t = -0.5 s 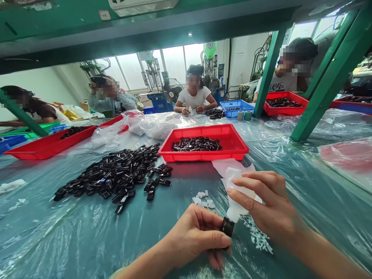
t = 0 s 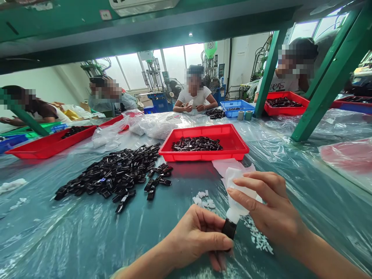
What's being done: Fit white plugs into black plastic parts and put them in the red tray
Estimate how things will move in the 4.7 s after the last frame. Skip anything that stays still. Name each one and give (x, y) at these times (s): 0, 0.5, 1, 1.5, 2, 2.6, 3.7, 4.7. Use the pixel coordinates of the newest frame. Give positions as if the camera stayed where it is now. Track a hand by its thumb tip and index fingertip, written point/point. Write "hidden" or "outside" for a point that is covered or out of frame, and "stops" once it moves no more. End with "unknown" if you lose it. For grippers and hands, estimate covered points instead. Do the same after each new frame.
translucent white glue bottle: (238, 196) (240, 197) (239, 196) (239, 196) (238, 193) (239, 195) hidden (268, 168)
black plastic part: (229, 229) (227, 228) (229, 228) (227, 227) (228, 226) (227, 226) (208, 203) (208, 206)
left hand: (235, 242)/(234, 248) (233, 242)/(233, 248) (235, 242)/(236, 248) (234, 242)/(233, 244) (236, 241)/(235, 244) (236, 241)/(235, 245) (218, 210)/(218, 211) (206, 191)/(217, 207)

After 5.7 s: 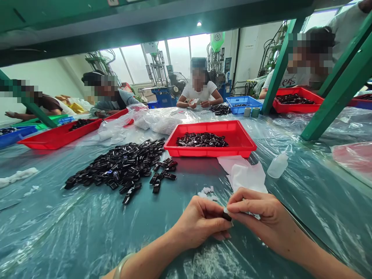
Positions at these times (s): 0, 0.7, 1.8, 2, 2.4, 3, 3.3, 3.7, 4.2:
black plastic part: (227, 217) (225, 214) (223, 210) (225, 212) (232, 224) (234, 230) stops
small white plug: hidden hidden hidden hidden (236, 211) (237, 224) stops
left hand: (237, 225)/(237, 225) (235, 221)/(235, 225) (232, 217)/(231, 221) (234, 221)/(233, 223) (241, 235)/(239, 236) (243, 242)/(244, 238) (242, 242)/(244, 240) (240, 244)/(244, 240) (240, 243)/(242, 244)
right hand: (233, 211)/(226, 220) (231, 210)/(220, 216) (252, 208)/(254, 220) (248, 209)/(249, 221) (238, 210)/(242, 220) (239, 225)/(242, 228) (236, 224)/(236, 223) stops

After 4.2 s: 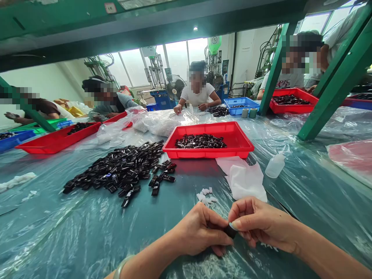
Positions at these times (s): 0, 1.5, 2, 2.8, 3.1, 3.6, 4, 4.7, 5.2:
black plastic part: (230, 231) (223, 217) (205, 181) (169, 179) hidden hidden hidden hidden hidden
black plastic part: (169, 178) (169, 178) (169, 178) (169, 177) (169, 177) (236, 214) (224, 214) (227, 200) (225, 207)
left hand: (238, 244)/(240, 245) (227, 210)/(232, 222) (213, 176)/(209, 184) (165, 182)/(175, 177) (166, 182)/(173, 178) (223, 218)/(222, 209) (222, 201)/(214, 196) (226, 196)/(230, 213) (225, 198)/(224, 218)
right hand: (232, 226)/(232, 225) (224, 227)/(221, 211) (229, 224)/(213, 197) (229, 221)/(219, 215) (227, 219)/(218, 215) (229, 208)/(218, 211) (226, 228)/(215, 209) (224, 213)/(222, 192) (222, 226)/(217, 199)

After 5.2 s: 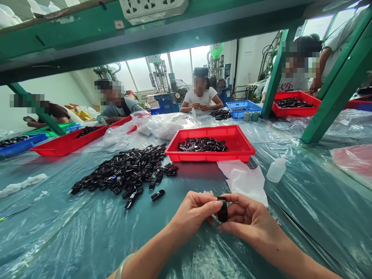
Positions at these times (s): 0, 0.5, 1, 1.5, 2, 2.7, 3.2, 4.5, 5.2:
translucent white glue bottle: (277, 170) (277, 170) (277, 170) (277, 170) (277, 167) (251, 186) (244, 190) (244, 194) (243, 194)
black plastic part: (222, 209) (220, 207) (219, 206) (221, 206) (219, 208) (224, 212) (229, 220) (230, 223) (232, 227)
left hand: (224, 202)/(223, 221) (222, 201)/(223, 218) (219, 198)/(225, 212) (220, 199)/(225, 210) (220, 200)/(226, 212) (225, 209)/(231, 221) (233, 224)/(236, 233) (234, 226)/(236, 237) (236, 229)/(239, 239)
right hand: (221, 229)/(217, 202) (226, 227)/(217, 199) (230, 208)/(225, 195) (274, 158)/(304, 143) (261, 170)/(271, 163) (259, 185)/(243, 168) (258, 187)/(234, 180) (254, 191)/(235, 193) (254, 191)/(234, 191)

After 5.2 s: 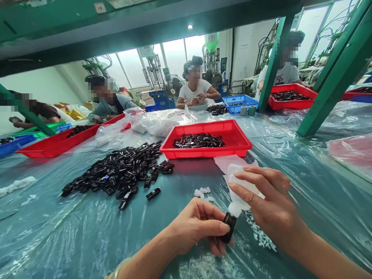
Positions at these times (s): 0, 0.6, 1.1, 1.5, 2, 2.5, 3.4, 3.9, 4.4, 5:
translucent white glue bottle: (239, 191) (240, 191) (240, 193) (239, 191) (239, 193) (241, 194) (247, 181) (270, 160) (272, 164) (272, 164)
black plastic part: (228, 227) (228, 228) (227, 227) (228, 228) (229, 230) (227, 229) (227, 226) (223, 221) (197, 186) (207, 198)
left hand: (232, 227)/(236, 237) (232, 230)/(235, 238) (231, 230)/(234, 238) (232, 231)/(235, 239) (234, 235)/(237, 240) (233, 231)/(235, 238) (233, 237)/(236, 234) (231, 235)/(230, 230) (204, 190)/(205, 191) (215, 205)/(216, 207)
right hand: (251, 187)/(230, 188) (253, 187)/(231, 189) (250, 188)/(232, 191) (250, 188)/(231, 189) (251, 188)/(230, 190) (252, 187)/(231, 193) (245, 178)/(241, 162) (259, 161)/(264, 164) (252, 164)/(255, 151) (217, 200)/(217, 209)

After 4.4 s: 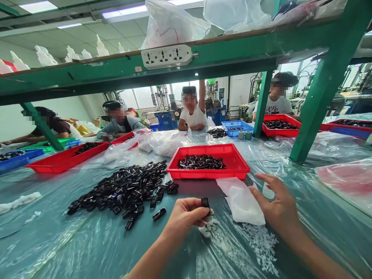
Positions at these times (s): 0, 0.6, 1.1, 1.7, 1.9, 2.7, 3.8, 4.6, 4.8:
black plastic part: (205, 205) (215, 216) (228, 240) (228, 242) (227, 243) (227, 242) (224, 230) (227, 235) (232, 244)
small white plug: hidden hidden (225, 214) (229, 234) (228, 236) (228, 235) hidden hidden hidden
left hand: (212, 209)/(212, 210) (222, 223)/(222, 225) (233, 252)/(233, 251) (232, 252)/(232, 258) (231, 251)/(233, 257) (230, 252)/(233, 259) (230, 229)/(226, 238) (234, 235)/(231, 242) (239, 245)/(236, 252)
right hand: (252, 186)/(254, 175) (222, 222)/(223, 231) (230, 217)/(226, 225) (233, 232)/(232, 244) (232, 234)/(232, 245) (232, 235)/(237, 252) (253, 224)/(254, 237) (245, 219)/(244, 228) (235, 221)/(237, 228)

